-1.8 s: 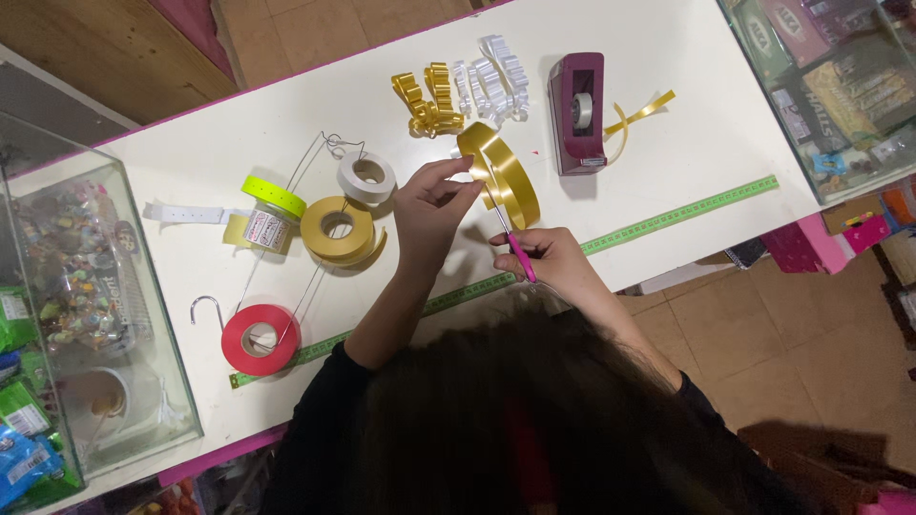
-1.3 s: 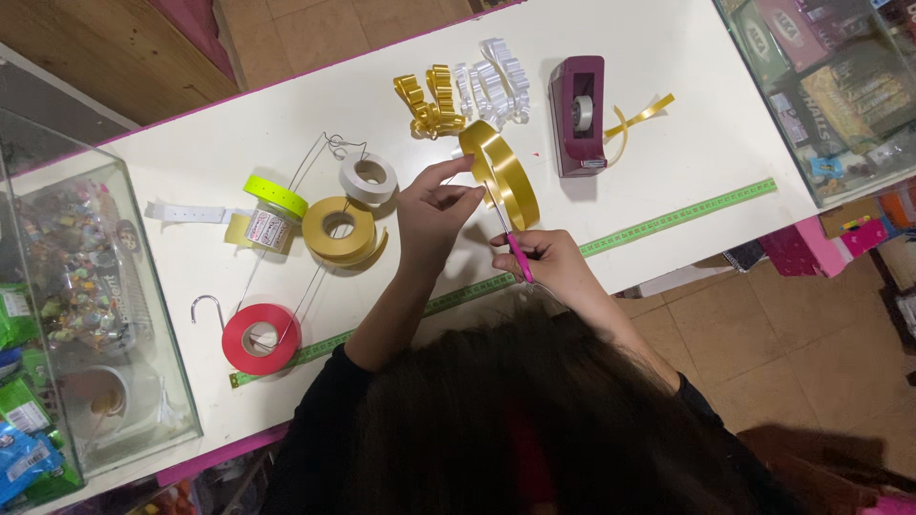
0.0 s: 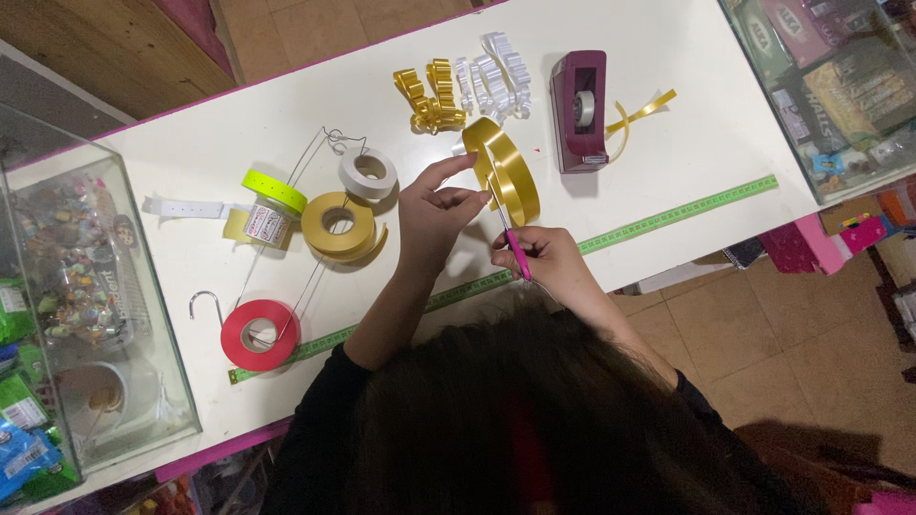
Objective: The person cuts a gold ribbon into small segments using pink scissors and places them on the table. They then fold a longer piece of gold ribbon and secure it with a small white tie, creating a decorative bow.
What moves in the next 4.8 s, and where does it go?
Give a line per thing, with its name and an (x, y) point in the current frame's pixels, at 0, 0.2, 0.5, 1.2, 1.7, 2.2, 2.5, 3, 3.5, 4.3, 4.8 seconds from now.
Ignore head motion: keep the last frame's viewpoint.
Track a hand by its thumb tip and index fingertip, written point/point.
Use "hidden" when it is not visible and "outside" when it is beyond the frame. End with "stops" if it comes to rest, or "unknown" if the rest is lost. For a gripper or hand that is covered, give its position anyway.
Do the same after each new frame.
long gold ribbon: (501, 169) (500, 170) (500, 170) (510, 175) (512, 176) (501, 188) (506, 185) (508, 185) (510, 181) (498, 184) (499, 185)
left hand: (482, 197)/(470, 160) (482, 196)/(471, 159) (483, 198)/(472, 160) (497, 218)/(487, 172) (505, 220)/(492, 175) (482, 182)/(482, 191) (480, 183)/(481, 192) (480, 183)/(480, 191) (488, 191)/(488, 200) (478, 180)/(477, 186) (481, 190)/(480, 197)

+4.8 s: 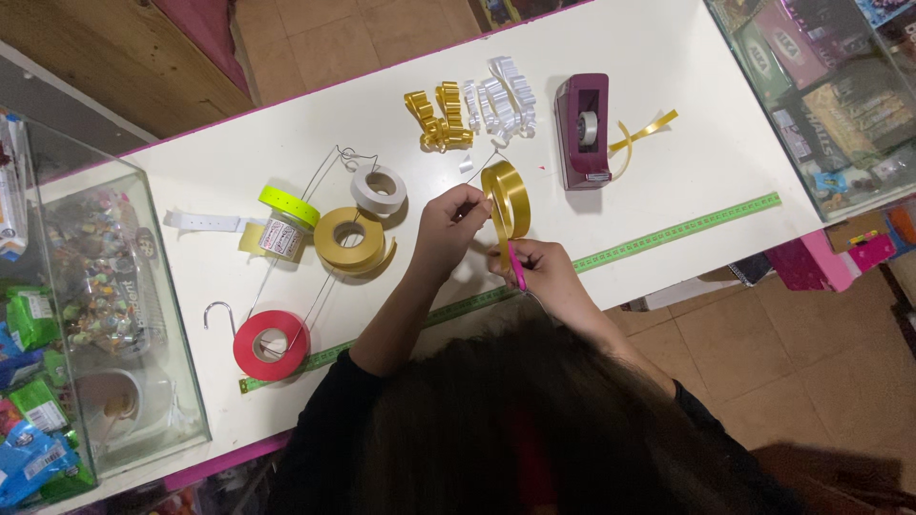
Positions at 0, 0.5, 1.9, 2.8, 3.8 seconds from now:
long gold ribbon: (504, 200) (503, 204) (480, 184) stops
left hand: (486, 205)/(485, 212) (488, 207)/(489, 215) (466, 194)/(450, 185) (480, 207)/(477, 208) (484, 219)/(480, 219)

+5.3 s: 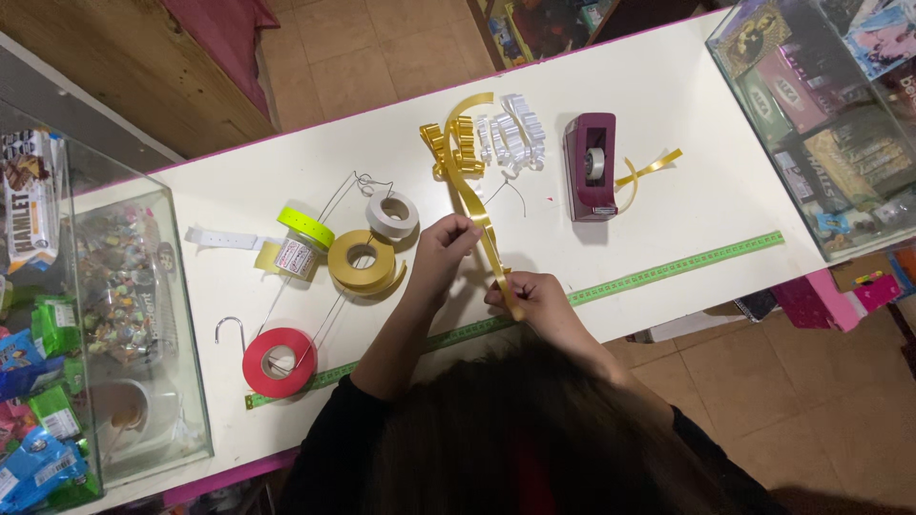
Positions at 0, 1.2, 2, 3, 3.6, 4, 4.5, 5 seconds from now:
left hand: (481, 229)/(479, 235) (491, 242)/(486, 250) (484, 234)/(484, 239) (486, 243)/(482, 249) (489, 245)/(484, 248) (473, 231)/(470, 237) (493, 247)/(490, 252) (487, 237)/(487, 247)

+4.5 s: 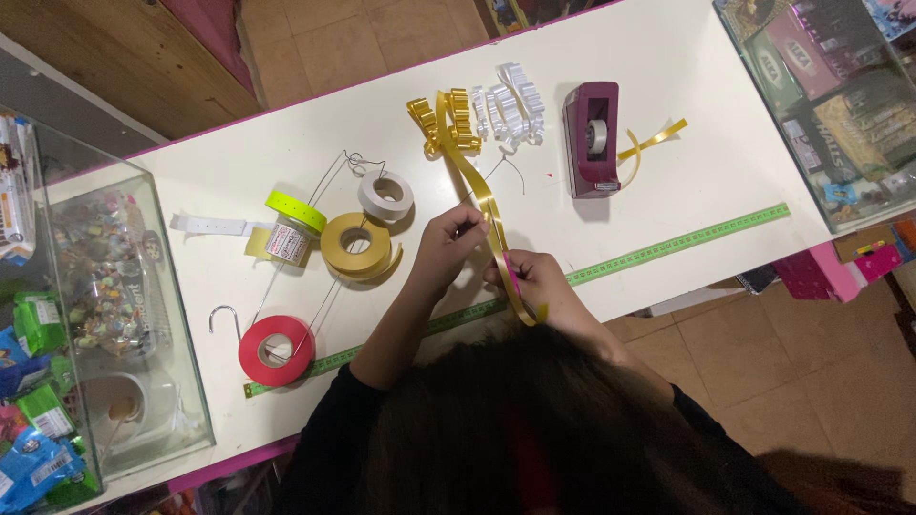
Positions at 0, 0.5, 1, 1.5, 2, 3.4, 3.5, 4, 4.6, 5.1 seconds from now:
left hand: (488, 229)/(486, 234) (482, 219)/(483, 228) (483, 219)/(481, 228) (483, 221)/(482, 230) (469, 208)/(471, 220) (482, 212)/(466, 204) (473, 207)/(454, 201) (475, 216)/(458, 179) (488, 229)/(470, 186) (491, 228)/(473, 185)

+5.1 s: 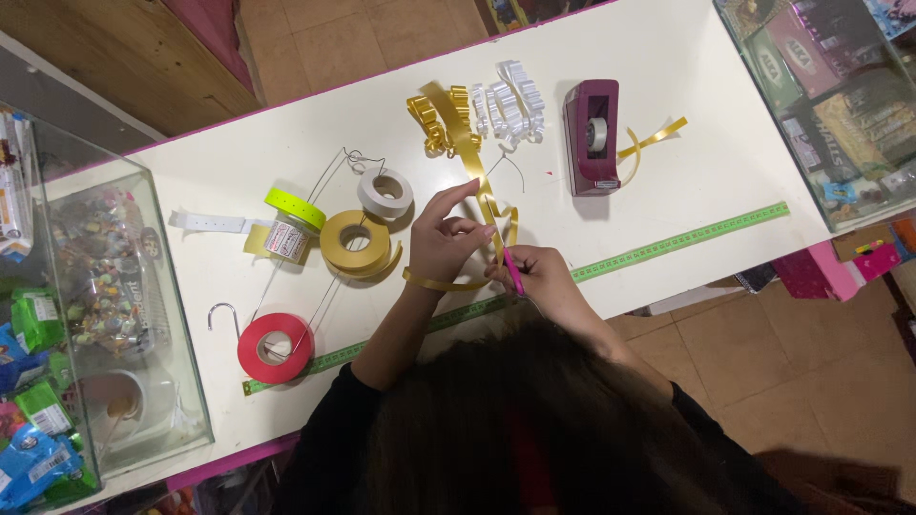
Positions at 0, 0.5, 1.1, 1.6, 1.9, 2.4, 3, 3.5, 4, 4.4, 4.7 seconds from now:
left hand: (491, 226)/(473, 182) (465, 203)/(455, 189) (469, 208)/(457, 192) (473, 210)/(459, 192) (471, 212)/(459, 193) (483, 221)/(470, 200) (485, 221)/(472, 197) (490, 228)/(478, 203) (474, 212)/(468, 188) (475, 214)/(465, 190) (481, 221)/(469, 193)

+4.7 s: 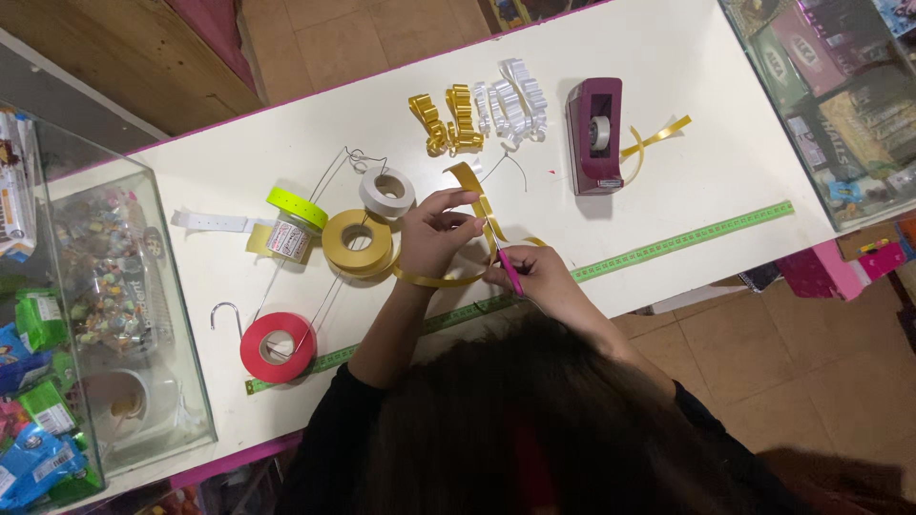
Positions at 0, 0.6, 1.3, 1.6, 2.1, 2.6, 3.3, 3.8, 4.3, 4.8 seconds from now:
long gold ribbon: (481, 205) (477, 201) (486, 207) (488, 208) (494, 208) (492, 206) (499, 211) (477, 209) (485, 216) (489, 217)
left hand: (483, 222)/(471, 194) (479, 223)/(462, 180) (490, 229)/(475, 185) (490, 231)/(477, 186) (495, 236)/(484, 189) (495, 237)/(481, 182) (504, 246)/(490, 186) (458, 196)/(459, 198) (479, 213)/(477, 220) (484, 218)/(482, 228)

